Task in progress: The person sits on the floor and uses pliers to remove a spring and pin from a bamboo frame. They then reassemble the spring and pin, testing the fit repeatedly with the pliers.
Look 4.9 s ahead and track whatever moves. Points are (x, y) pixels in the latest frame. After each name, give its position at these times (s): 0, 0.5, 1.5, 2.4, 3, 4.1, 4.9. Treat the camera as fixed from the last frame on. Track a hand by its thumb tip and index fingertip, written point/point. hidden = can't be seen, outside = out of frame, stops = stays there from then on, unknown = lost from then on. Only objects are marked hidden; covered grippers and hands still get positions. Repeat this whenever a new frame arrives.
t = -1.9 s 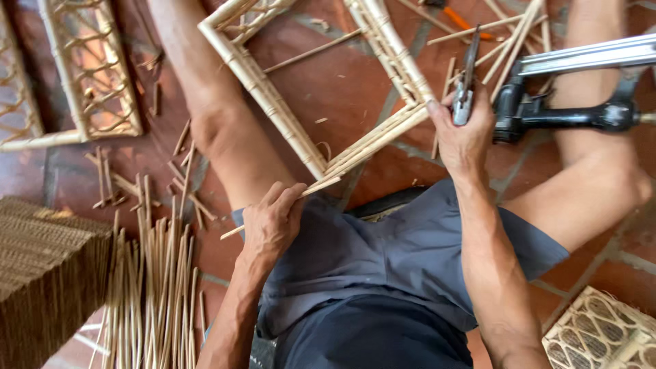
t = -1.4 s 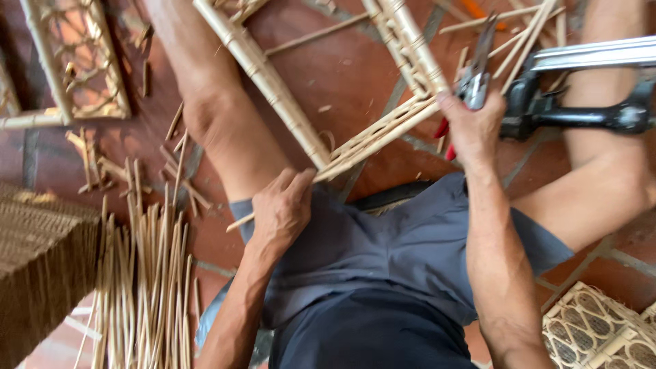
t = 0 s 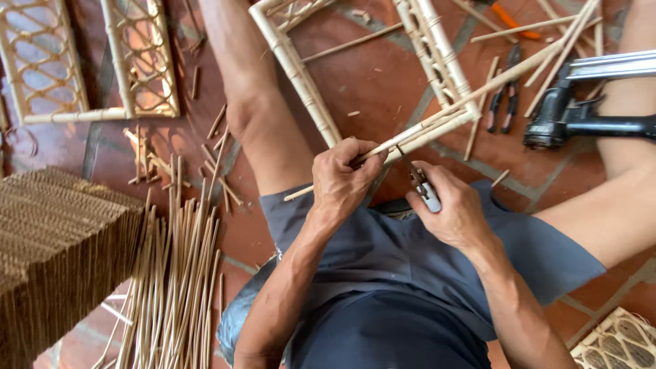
red-handled pruning shears: (422, 184) (441, 180) (475, 225) (516, 274) (439, 212) (380, 172) (361, 218)
black pliers with pink grip patches: (506, 90) (506, 90) (506, 90) (506, 90) (506, 90) (509, 144) (433, 276)
thin rattan stick: (374, 153) (384, 148) (256, 251) stops
left hand: (381, 153)/(374, 150) (407, 146)/(402, 139) (473, 239)/(490, 205) (488, 263)/(522, 260) (426, 204)/(447, 199) (380, 182)/(389, 167) (353, 191)/(384, 208)
right hand: (410, 193)/(418, 162) (426, 183)/(436, 178) (474, 263)/(457, 208) (482, 274)/(505, 242) (431, 240)/(434, 202) (495, 168)/(494, 153) (473, 318)/(427, 289)

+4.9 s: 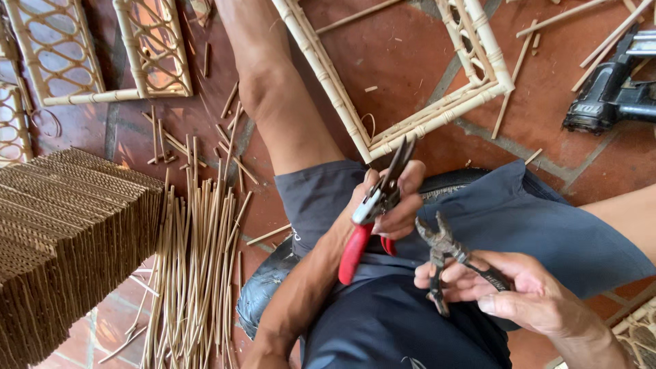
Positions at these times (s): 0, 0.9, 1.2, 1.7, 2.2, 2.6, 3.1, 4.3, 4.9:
red-handled pruning shears: (377, 200) (394, 257) (399, 250) (398, 264) (395, 267) (394, 231) (363, 214) (373, 212) (429, 223)
black pliers with pink grip patches: (453, 261) (442, 301) (445, 291) (440, 304) (447, 303) (468, 231) (449, 275) (526, 150) (516, 162)
left hand: (369, 172)/(402, 190) (382, 263)/(417, 245) (390, 237)/(420, 253) (392, 245)/(413, 265) (402, 248)/(387, 263) (390, 200)/(399, 227) (360, 180)/(392, 212) (365, 173)/(394, 196) (416, 196)/(422, 195)
right hand: (495, 306)/(446, 274) (487, 327)/(450, 327) (492, 327)/(479, 319) (491, 339)/(457, 338) (486, 349)/(483, 340) (497, 240)/(504, 229) (502, 308)/(467, 312) (519, 182)/(535, 163) (444, 203)/(441, 203)

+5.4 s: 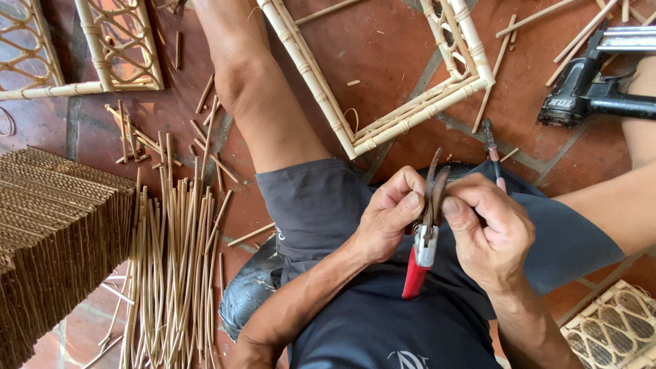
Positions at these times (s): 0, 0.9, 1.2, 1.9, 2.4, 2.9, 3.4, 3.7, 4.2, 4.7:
red-handled pruning shears: (427, 225) (430, 219) (412, 219) (415, 215) (406, 211) (413, 195) (402, 197) (401, 196) (401, 201) (394, 184)
small metal pivot bolt: hidden hidden hidden hidden hidden hidden hidden (407, 196) (412, 207) (454, 228)
left hand: (414, 198)/(417, 200) (419, 209)/(409, 191) (404, 179)/(420, 197) (403, 177)/(411, 188) (394, 171)/(404, 177) (398, 169)/(400, 185) (383, 187)/(392, 195) (390, 198)/(403, 195) (397, 209)/(404, 202) (379, 179)/(387, 189)
right hand: (445, 196)/(451, 197) (440, 210)/(430, 208) (430, 198)/(442, 186) (427, 190)/(434, 185) (419, 192)/(427, 178) (450, 111)/(451, 109) (439, 113)/(440, 113) (410, 204)/(421, 194) (408, 205)/(422, 202) (451, 235)/(454, 216)

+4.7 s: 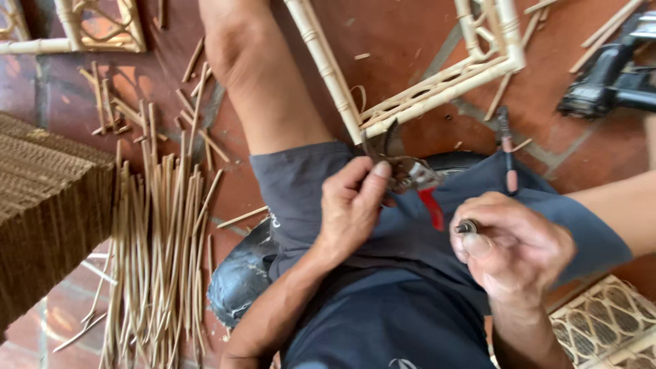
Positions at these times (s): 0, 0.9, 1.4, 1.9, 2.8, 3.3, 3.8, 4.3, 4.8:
red-handled pruning shears: (402, 174) (431, 96) (317, 169) (306, 182) (293, 182) stops
small metal pivot bolt: (466, 227) (461, 176) (461, 175) (349, 189) (426, 217) (460, 235) (471, 214) (483, 223) (482, 240)
left hand: (386, 167)/(393, 179) (424, 68)/(430, 74) (298, 158)/(296, 141) (290, 173)/(279, 153) (407, 219)/(417, 200) (425, 207)/(438, 198) (443, 216)/(458, 197) (458, 240)/(470, 225) (473, 261)/(482, 232)
right hand: (463, 234)/(468, 213) (468, 181)/(460, 168) (465, 178)/(454, 173) (357, 191)/(349, 182) (419, 222)/(435, 206) (458, 231)/(485, 228) (471, 214)/(502, 211) (469, 228)/(504, 212) (496, 240)/(486, 216)

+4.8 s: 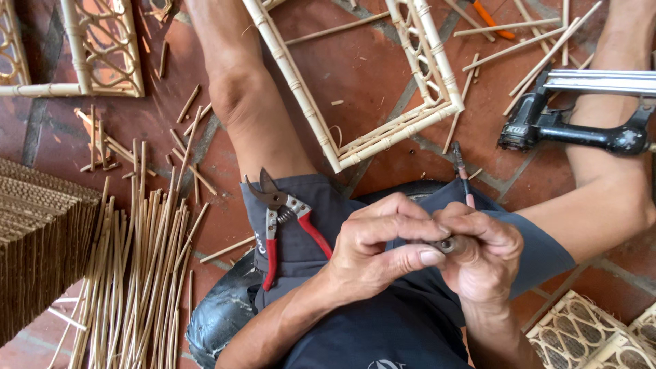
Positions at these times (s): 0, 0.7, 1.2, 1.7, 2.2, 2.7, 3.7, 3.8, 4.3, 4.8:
small metal pivot bolt: (444, 245) (457, 234) (455, 223) (449, 223) (442, 222) (443, 223) (446, 224) (449, 221) (452, 255) (436, 255)
left hand: (438, 262)/(442, 237) (450, 245)/(449, 234) (439, 231)/(446, 215) (446, 237)/(448, 213) (437, 230)/(441, 210) (432, 228)/(438, 212) (426, 221)/(437, 218) (425, 224)/(440, 211) (449, 253)/(448, 239) (425, 248)/(437, 253)
right hand: (456, 246)/(447, 227) (468, 235)/(458, 223) (470, 223)/(458, 214) (464, 220)/(447, 213) (459, 220)/(446, 217) (457, 218)/(450, 214) (440, 224)/(460, 210) (445, 216)/(464, 207) (457, 255)/(464, 242) (441, 270)/(451, 240)

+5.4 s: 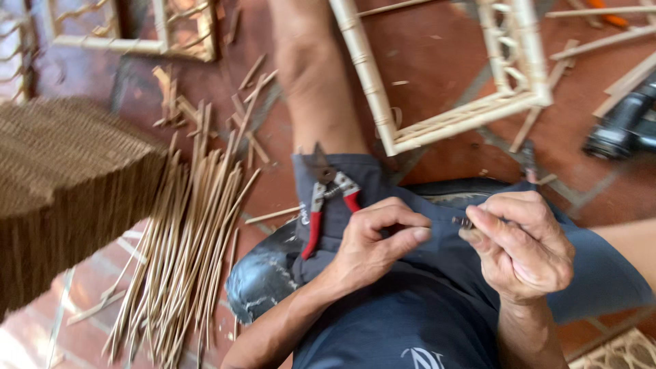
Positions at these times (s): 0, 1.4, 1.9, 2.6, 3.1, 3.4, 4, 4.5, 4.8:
red-handled pruning shears: (328, 184) (329, 203) (330, 208) (332, 210) (338, 212) (341, 213) (345, 208) (418, 234) (432, 244)
left hand: (422, 233)/(422, 229) (327, 199)/(334, 190) (325, 203)/(332, 198) (335, 205)/(341, 195) (347, 209)/(350, 200) (348, 211)/(353, 205) (353, 200)/(358, 192) (402, 235)/(413, 227) (409, 237)/(434, 231)
right hand: (456, 227)/(474, 208) (352, 213)/(348, 199) (351, 217)/(349, 204) (347, 208)/(344, 195) (354, 210)/(357, 196) (358, 211)/(361, 204) (361, 200)/(364, 196) (412, 237)/(442, 229) (428, 240)/(454, 240)

